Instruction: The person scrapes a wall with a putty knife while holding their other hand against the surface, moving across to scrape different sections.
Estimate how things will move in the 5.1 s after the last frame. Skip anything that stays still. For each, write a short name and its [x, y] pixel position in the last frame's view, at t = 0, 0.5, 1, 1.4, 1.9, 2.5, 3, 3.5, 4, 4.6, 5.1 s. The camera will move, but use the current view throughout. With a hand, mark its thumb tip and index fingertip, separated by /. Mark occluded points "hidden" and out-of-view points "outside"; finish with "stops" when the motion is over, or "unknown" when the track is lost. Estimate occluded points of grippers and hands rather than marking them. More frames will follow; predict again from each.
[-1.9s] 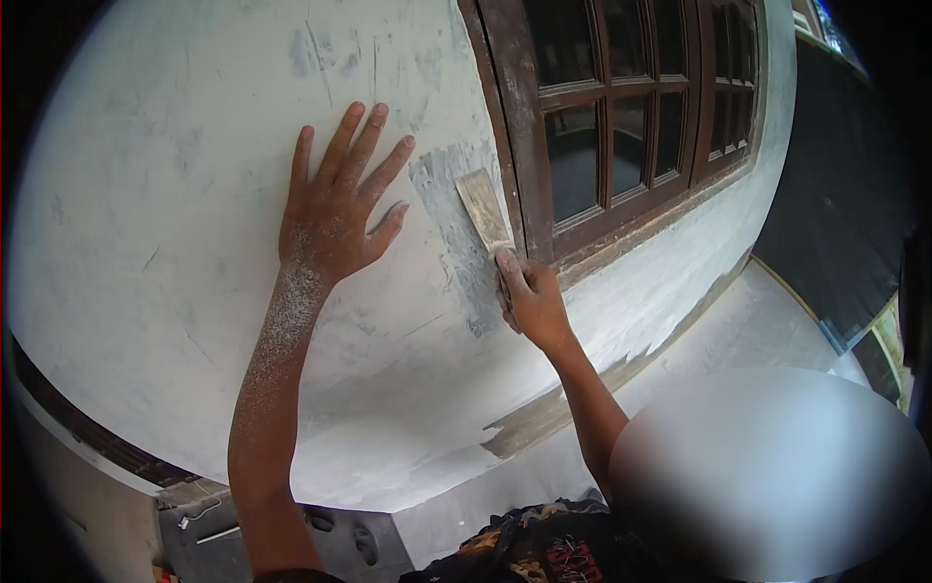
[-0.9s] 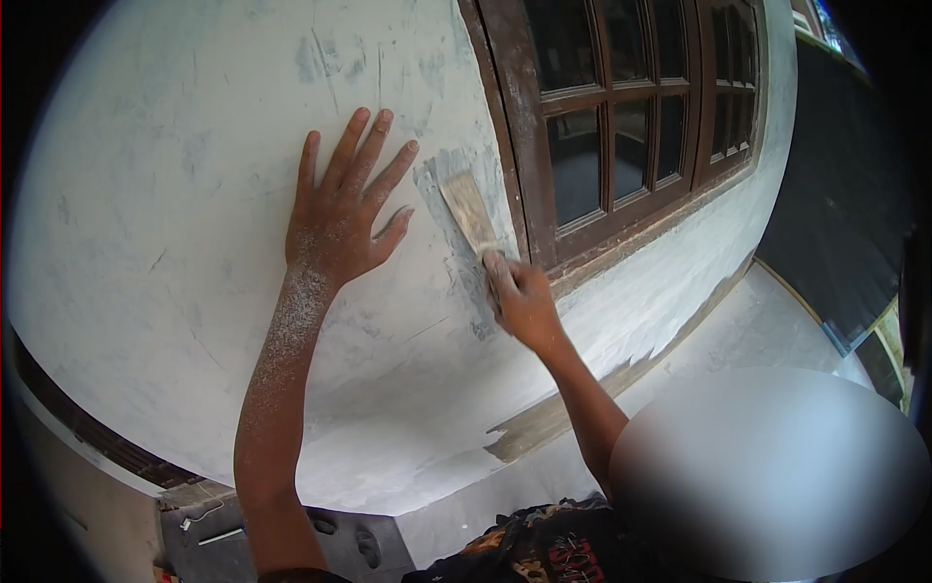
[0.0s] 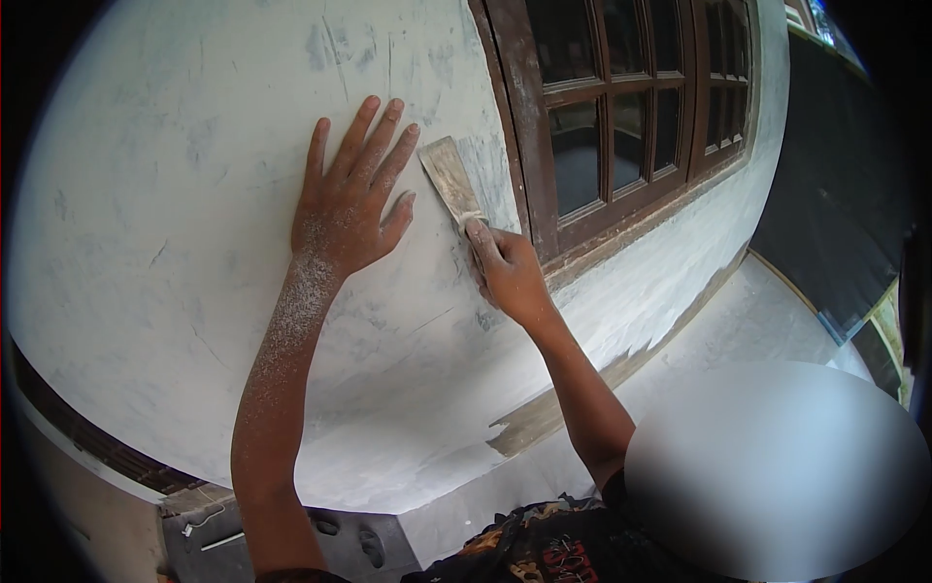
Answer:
metal putty knife: [463, 203] [471, 222] [474, 218] [467, 199] [470, 221] [465, 196] [473, 225] [472, 212] [472, 227] [521, 340] [513, 363]
right hand: [474, 227]/[480, 275] [476, 241]/[482, 288] [481, 238]/[486, 290] [477, 223]/[484, 274] [476, 239]/[485, 285] [472, 219]/[478, 267] [476, 243]/[483, 287] [479, 236]/[486, 279] [478, 248]/[482, 289] [523, 352]/[517, 374] [515, 373]/[512, 398]

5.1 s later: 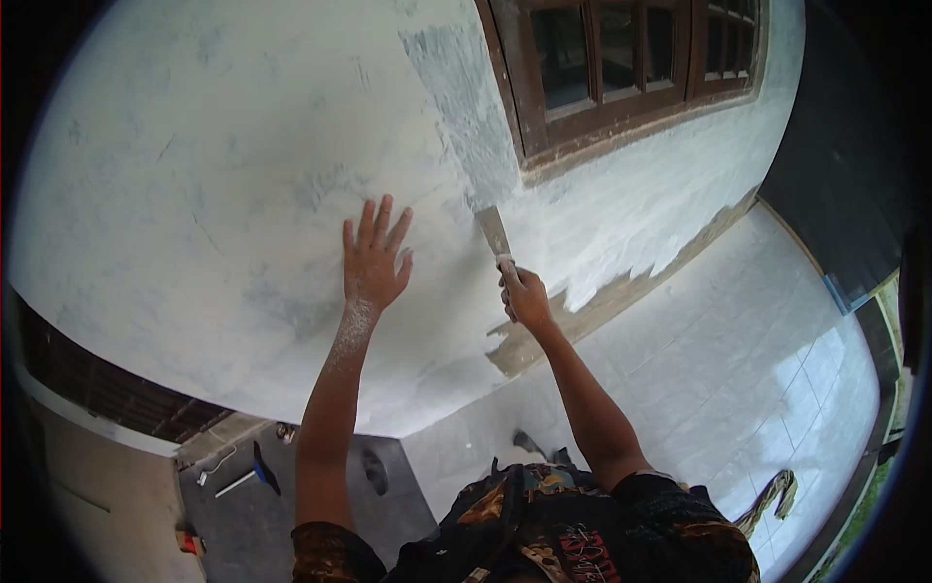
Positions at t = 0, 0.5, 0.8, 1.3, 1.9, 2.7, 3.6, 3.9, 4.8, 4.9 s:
metal putty knife: [501, 251] [493, 273] [482, 258] [484, 248] [491, 250] [489, 247] [481, 237] [479, 238] [489, 250] [487, 245]
left hand: [408, 251]/[407, 208] [403, 266]/[390, 225] [410, 261]/[394, 223] [423, 239]/[394, 207] unknown
right hand: [503, 261]/[501, 289] [492, 282]/[487, 306] [482, 266]/[479, 301] [484, 254]/[489, 290] [494, 258]/[501, 282] [490, 255]/[498, 281] [482, 250]/[487, 269] [481, 249]/[489, 274] [489, 258]/[496, 283] [486, 252]/[492, 276]

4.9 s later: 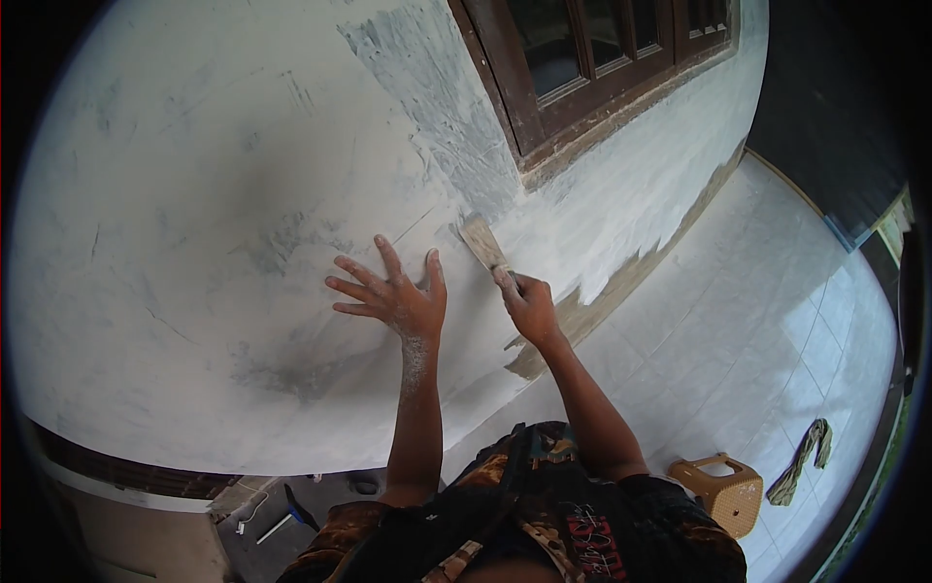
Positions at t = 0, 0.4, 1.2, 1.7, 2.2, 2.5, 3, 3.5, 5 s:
metal putty knife: [495, 261] [490, 249] [493, 253] [500, 262] [485, 255] [488, 260] [486, 256] [494, 268] [498, 237]
right hand: [496, 271]/[507, 295] [495, 264]/[506, 287] [498, 264]/[511, 290] [503, 273]/[514, 296] [491, 269]/[499, 287] [493, 274]/[503, 297] [492, 271]/[505, 294] [496, 279]/[504, 299] [504, 253]/[517, 281]

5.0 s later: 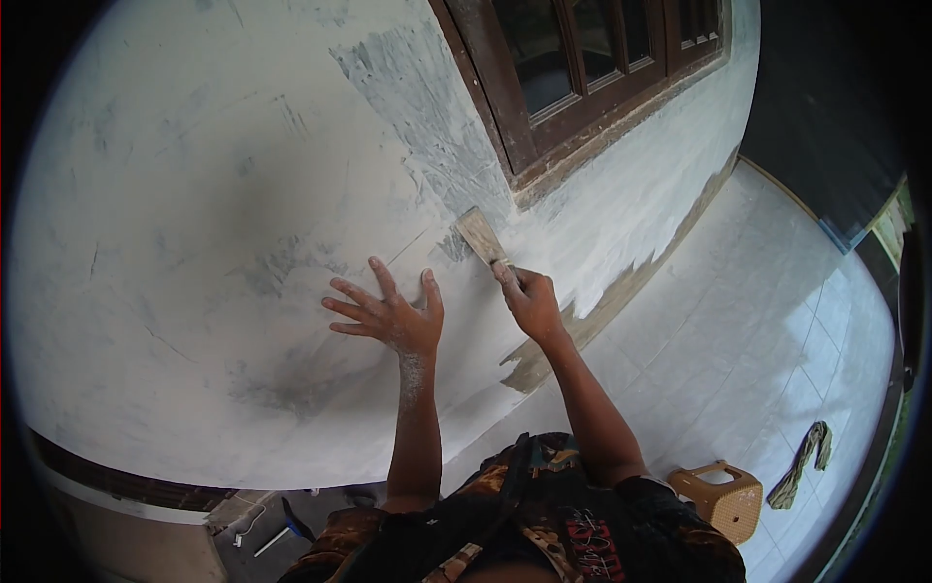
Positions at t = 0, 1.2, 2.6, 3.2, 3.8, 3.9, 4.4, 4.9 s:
metal putty knife: [494, 252] [498, 268] [488, 275] [486, 260] [490, 275] [486, 268] [491, 280] [483, 268]
right hand: [500, 268]/[514, 295] [502, 279]/[515, 306] [488, 286]/[498, 320] [490, 276]/[507, 310] [493, 288]/[510, 318] [492, 281]/[512, 312] [491, 289]/[511, 321] [487, 282]/[507, 313]

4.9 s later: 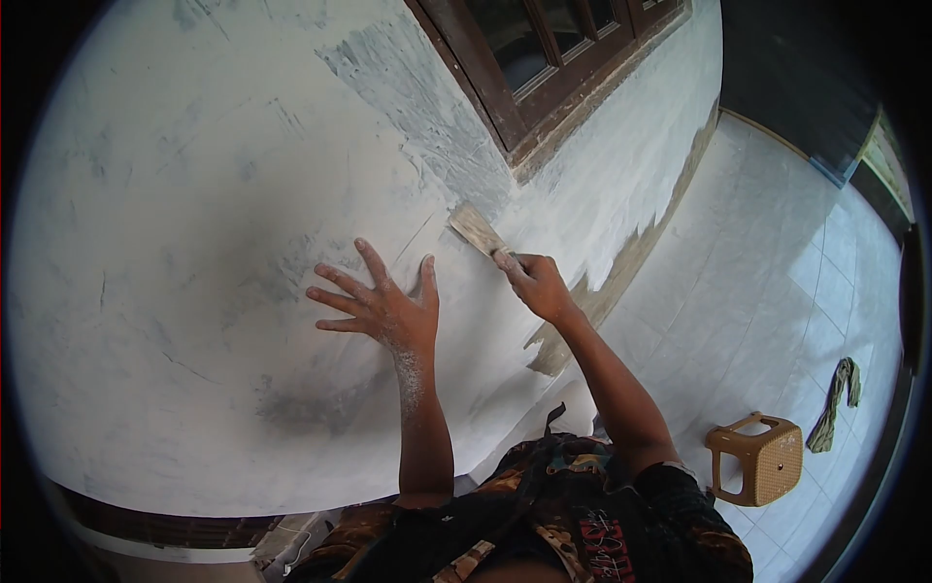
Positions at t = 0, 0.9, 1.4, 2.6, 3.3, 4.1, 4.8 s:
metal putty knife: [492, 245] [499, 256] [490, 245] [501, 240] [505, 239] [499, 227] [496, 234]

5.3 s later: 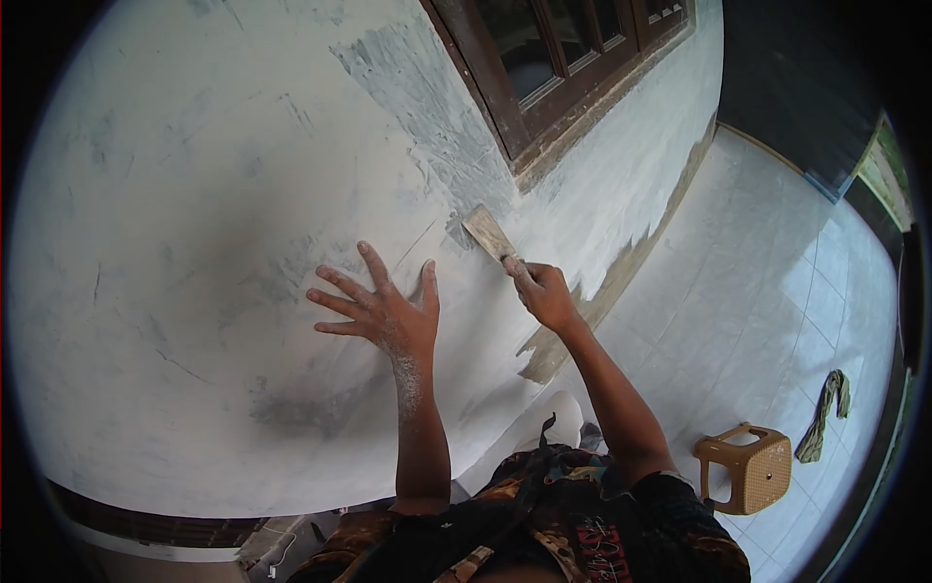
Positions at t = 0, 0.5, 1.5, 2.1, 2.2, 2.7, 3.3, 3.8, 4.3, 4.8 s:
metal putty knife: [501, 249] [494, 244] [493, 254] [492, 265] [489, 260] [484, 251] [484, 252] [475, 237] [483, 249] [464, 223]
right hand: [506, 261]/[525, 296] [500, 256]/[518, 292] [500, 265]/[520, 301] [496, 273]/[514, 303] [496, 272]/[513, 304] [491, 264]/[507, 296] [492, 266]/[505, 294] [482, 253]/[498, 283] [486, 260]/[494, 276] [468, 241]/[480, 260]

